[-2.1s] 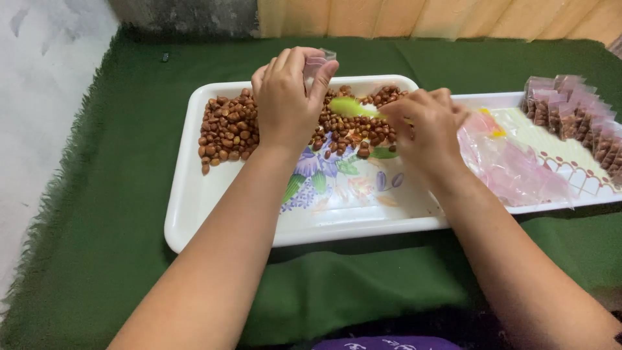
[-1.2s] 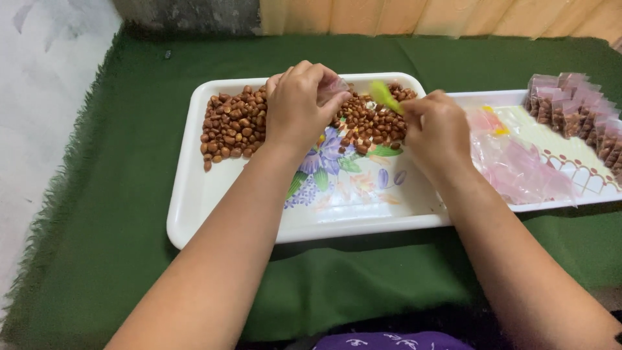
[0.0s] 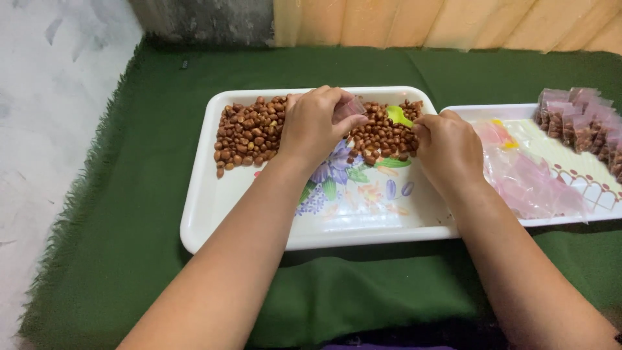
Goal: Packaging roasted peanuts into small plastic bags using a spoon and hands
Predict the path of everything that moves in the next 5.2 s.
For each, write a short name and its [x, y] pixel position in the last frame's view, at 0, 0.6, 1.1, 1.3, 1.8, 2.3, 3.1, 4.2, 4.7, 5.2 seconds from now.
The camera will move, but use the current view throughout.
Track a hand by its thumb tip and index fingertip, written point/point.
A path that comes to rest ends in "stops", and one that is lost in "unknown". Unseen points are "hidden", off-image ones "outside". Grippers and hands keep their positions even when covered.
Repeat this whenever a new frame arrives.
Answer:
small lime-green plastic spoon: [403, 120] [399, 117] [386, 102] [384, 101] [386, 96] [393, 125] [402, 98] [402, 91] [397, 118] [406, 103]
right hand: [421, 131]/[418, 131] [422, 122]/[416, 122] [418, 109]/[407, 105] [413, 109]/[404, 107] [416, 103]/[406, 100] [413, 128]/[408, 128] [422, 110]/[419, 109] [428, 100]/[419, 104] [423, 123]/[418, 121] [431, 113]/[425, 111]

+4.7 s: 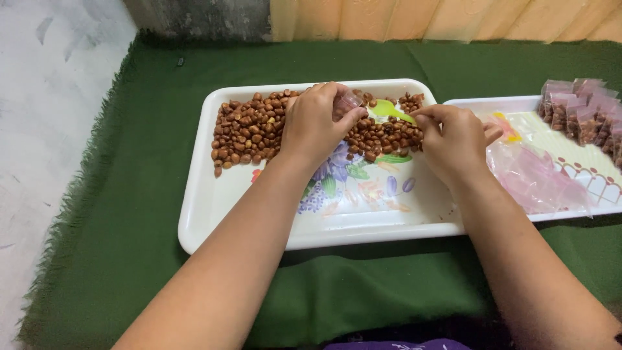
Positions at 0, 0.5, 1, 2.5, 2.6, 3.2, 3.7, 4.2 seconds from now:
small lime-green plastic spoon: [397, 113] [406, 97] [395, 116] [394, 120] stops
left hand: [361, 111]/[348, 99] [361, 113]/[349, 101] [361, 111]/[351, 102] [362, 109]/[351, 97] [357, 107]/[346, 96] [363, 95]/[351, 88] [361, 102]/[352, 82] [362, 113]/[347, 85]
right hand: [424, 118]/[418, 116] [432, 107]/[425, 105] [417, 119]/[415, 117] [412, 119]/[414, 118] [411, 127]/[415, 121] [411, 128]/[412, 124] stops

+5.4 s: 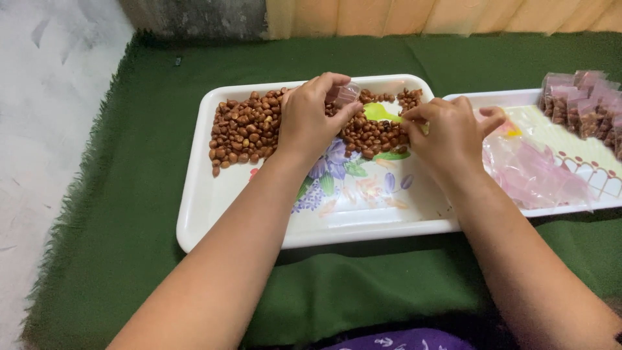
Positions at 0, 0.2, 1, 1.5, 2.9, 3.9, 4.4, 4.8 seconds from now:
small lime-green plastic spoon: [391, 117] [390, 118] [393, 85] [391, 116] [389, 118] [383, 119] [382, 121] [390, 114]
right hand: [410, 120]/[403, 123] [408, 122]/[401, 122] [422, 90]/[411, 92] [411, 122]/[410, 118] [401, 126]/[403, 123] [404, 126]/[404, 124] [402, 127]/[404, 124] [413, 121]/[413, 118]

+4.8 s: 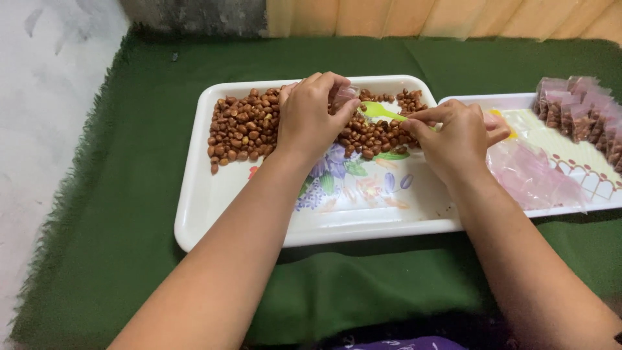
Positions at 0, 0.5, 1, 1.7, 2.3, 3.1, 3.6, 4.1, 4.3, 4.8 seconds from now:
small lime-green plastic spoon: [391, 115] [400, 102] [398, 87] [404, 104] [368, 151] [383, 135] [408, 88] [409, 85] [413, 84] [437, 80]
small clear pinkish zip bag: [343, 97] [344, 98] [345, 95] [343, 91] [320, 63] [334, 76] [337, 81] [345, 85] [346, 88] [352, 98]
left hand: [354, 103]/[347, 87] [356, 104]/[347, 95] [359, 104]/[342, 66] [355, 99]/[341, 68] [334, 61]/[314, 33] [347, 79]/[332, 53] [349, 83]/[336, 60] [358, 89]/[350, 69] [356, 96]/[334, 42] [361, 108]/[349, 65]
right hand: [414, 122]/[414, 119] [412, 108]/[417, 114] [416, 98]/[418, 100] [416, 112]/[415, 115] [392, 141]/[385, 146] [413, 131]/[406, 134] [437, 95]/[421, 88] [438, 80]/[429, 78] [437, 79]/[432, 76] [452, 72]/[443, 67]

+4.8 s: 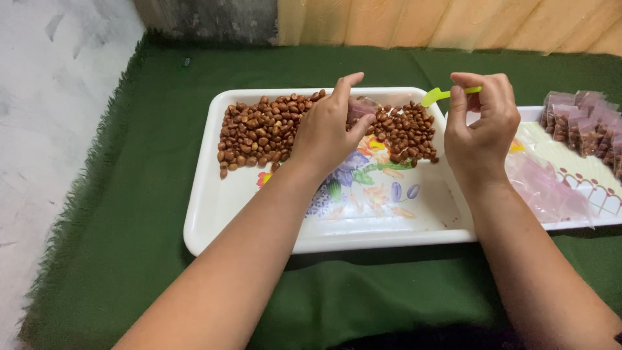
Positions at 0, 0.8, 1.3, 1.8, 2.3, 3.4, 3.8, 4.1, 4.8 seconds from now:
small lime-green plastic spoon: [446, 94] [420, 109] [411, 107] [408, 108] [410, 107] [415, 106] [414, 107] [422, 101] [421, 105]
left hand: [371, 119]/[360, 77] [370, 123]/[367, 87] [370, 122]/[366, 89] [370, 123]/[366, 91] [372, 126]/[364, 94] [368, 119]/[360, 90] [370, 117]/[361, 90] [370, 117]/[359, 91] [369, 114]/[355, 85]
right hand: [462, 87]/[453, 82] [428, 102]/[422, 103] [421, 113]/[413, 101] [418, 114]/[408, 101] [423, 111]/[415, 98] [439, 108]/[427, 99] [437, 103]/[425, 102] [445, 98]/[434, 95] [448, 97]/[435, 98]

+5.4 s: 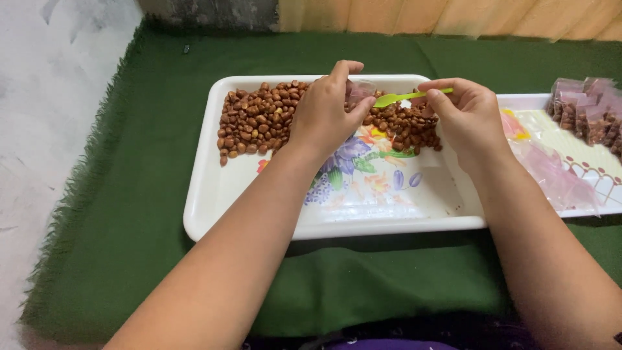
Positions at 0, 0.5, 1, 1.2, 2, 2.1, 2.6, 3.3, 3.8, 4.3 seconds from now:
small lime-green plastic spoon: [407, 96] [396, 107] [409, 84] [402, 77] [411, 91] stops
small clear pinkish zip bag: [360, 94] [360, 96] [361, 98] [363, 97] [386, 110] [388, 111] [394, 114] stops
left hand: [372, 101]/[360, 70] [371, 104]/[360, 73] [373, 107]/[357, 59] [376, 106]/[350, 47] [379, 103]/[340, 41] [383, 107]/[348, 48] [402, 125]/[400, 119] [386, 122]/[391, 121] [407, 139]/[393, 120] [394, 129]/[396, 100]
right hand: [429, 90]/[418, 89] [416, 115]/[408, 109] [439, 96]/[428, 87] [433, 82]/[424, 80] [404, 107]/[396, 99] [399, 110]/[402, 118] [397, 105]/[398, 99] [389, 122]/[392, 114] [399, 117]/[399, 111] [395, 116]/[395, 113]

